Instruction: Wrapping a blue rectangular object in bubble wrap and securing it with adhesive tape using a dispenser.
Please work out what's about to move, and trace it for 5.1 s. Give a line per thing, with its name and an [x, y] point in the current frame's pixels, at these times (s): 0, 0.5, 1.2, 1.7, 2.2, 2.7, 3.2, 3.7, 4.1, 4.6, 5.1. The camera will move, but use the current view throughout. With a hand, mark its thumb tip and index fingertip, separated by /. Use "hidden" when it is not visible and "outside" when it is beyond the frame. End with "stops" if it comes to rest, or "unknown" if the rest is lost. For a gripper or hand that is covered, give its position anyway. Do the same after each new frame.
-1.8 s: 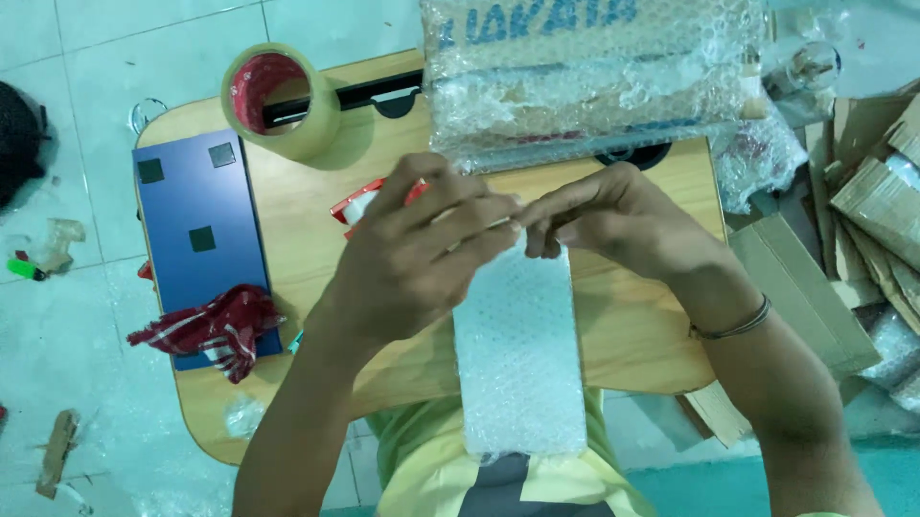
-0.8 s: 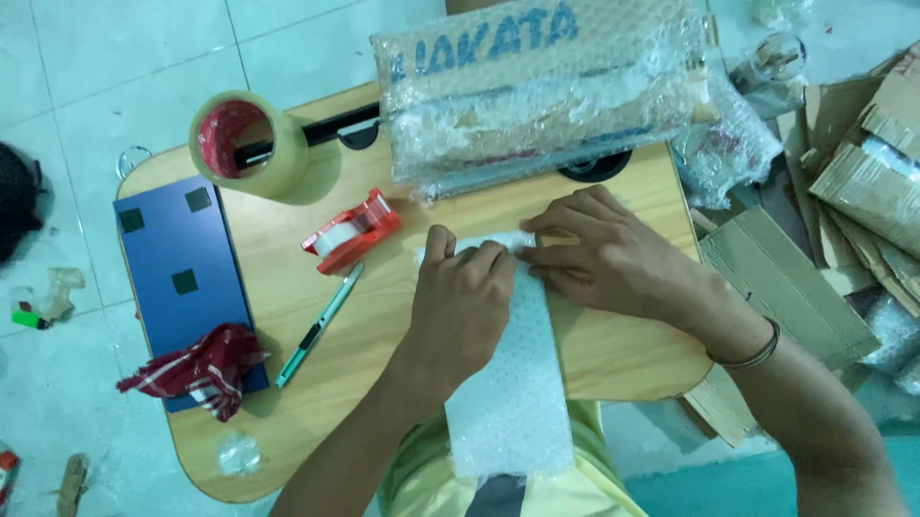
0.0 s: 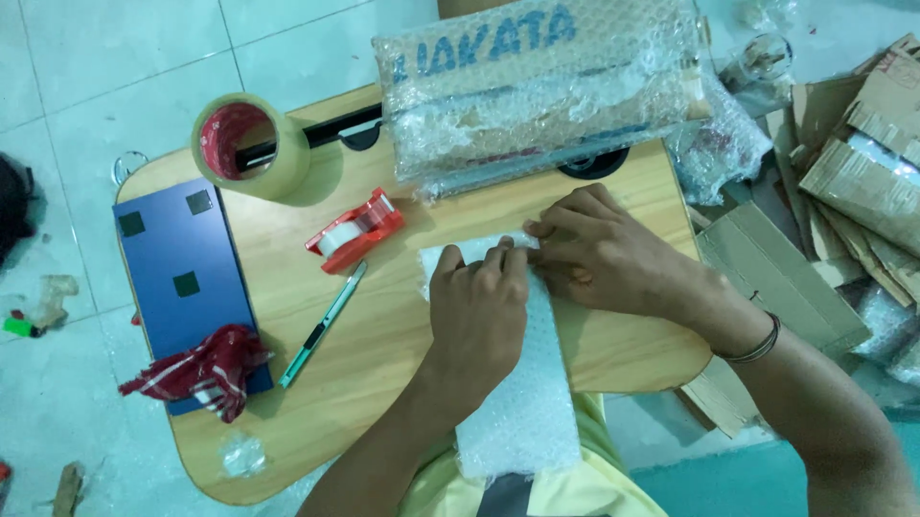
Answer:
flat white bubble-wrapped package: [505, 355] [501, 360] [500, 354] [500, 353] [506, 355] [494, 359] [490, 364] [487, 373] [487, 373] [481, 361] [510, 322]
red tape dispenser: [355, 231] [355, 231] [355, 231] [355, 231] [355, 231] [355, 231] [355, 231] [366, 244] [381, 250] [385, 248] [374, 244]
left hand: [508, 266]/[518, 256] [497, 278]/[510, 265] [503, 277]/[516, 271] [532, 299]/[511, 285] [518, 304]/[500, 282] [446, 336]/[437, 307] [381, 267]/[293, 217] [360, 275]/[332, 240] [385, 268]/[352, 238] [382, 270]/[350, 235] [372, 269]/[342, 231]
right hand: [543, 269]/[541, 261] [539, 272]/[530, 264] [527, 256]/[529, 246] [532, 272]/[536, 255] [546, 244]/[548, 258] [505, 272]/[513, 234] [512, 263]/[518, 240] [514, 212]/[512, 200] [494, 201]/[497, 227] [477, 325]/[458, 288] [525, 324]/[507, 242]

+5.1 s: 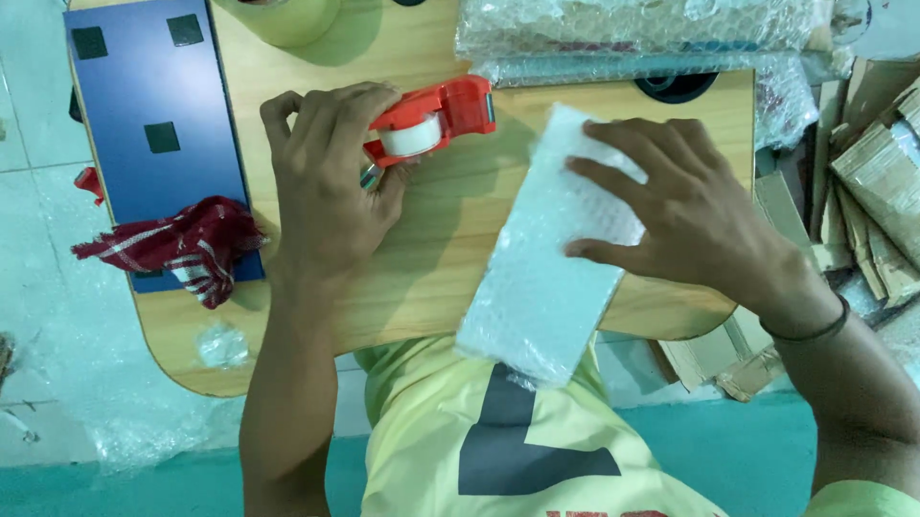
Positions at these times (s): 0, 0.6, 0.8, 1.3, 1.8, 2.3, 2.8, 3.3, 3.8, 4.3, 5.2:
flat white bubble-wrapped package: [558, 246] [612, 244] [631, 248] [638, 256] [638, 260] [648, 265] [616, 223] [569, 267] [574, 291] [551, 298] [538, 307]
red tape dispenser: [428, 121] [420, 112] [420, 112] [424, 116] [428, 116] [458, 137] stops
left hand: [410, 157]/[397, 92] [414, 152]/[392, 82] [419, 153]/[390, 82] [436, 160]/[402, 91] [446, 154]/[390, 62] [553, 296]/[503, 156] [548, 271]/[521, 267] [504, 227]/[521, 228] [537, 240]/[515, 245] [523, 219]/[557, 179] [504, 223]/[528, 207]
right hand: [569, 251]/[572, 156] [635, 241]/[705, 146] [651, 249]/[750, 162] [616, 281]/[631, 175] [611, 278]/[619, 186] [681, 275]/[699, 218] [658, 268]/[684, 207] [608, 227]/[636, 249] [618, 240]/[679, 270] [588, 220]/[571, 185] [580, 226]/[555, 203]

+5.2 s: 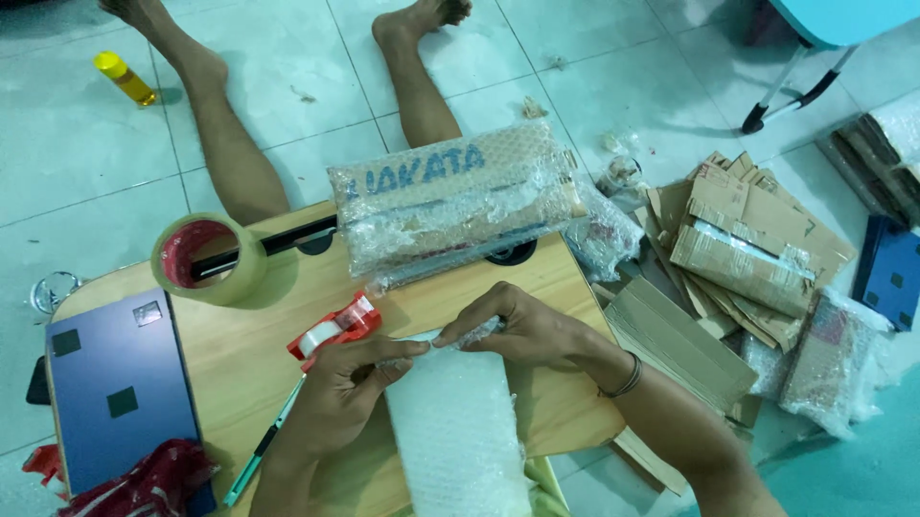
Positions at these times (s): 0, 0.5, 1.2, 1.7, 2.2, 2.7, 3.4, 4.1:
left hand: [411, 367]/[425, 350] [407, 367]/[424, 353] [419, 356]/[432, 350] [429, 365]/[429, 346] [433, 373]/[426, 348] stops
right hand: [471, 352]/[442, 342] [459, 345]/[446, 347] [461, 349]/[445, 347] [460, 341]/[429, 329] [464, 337]/[434, 324] [464, 339]/[432, 326] [463, 348]/[437, 336] [449, 357]/[437, 336]

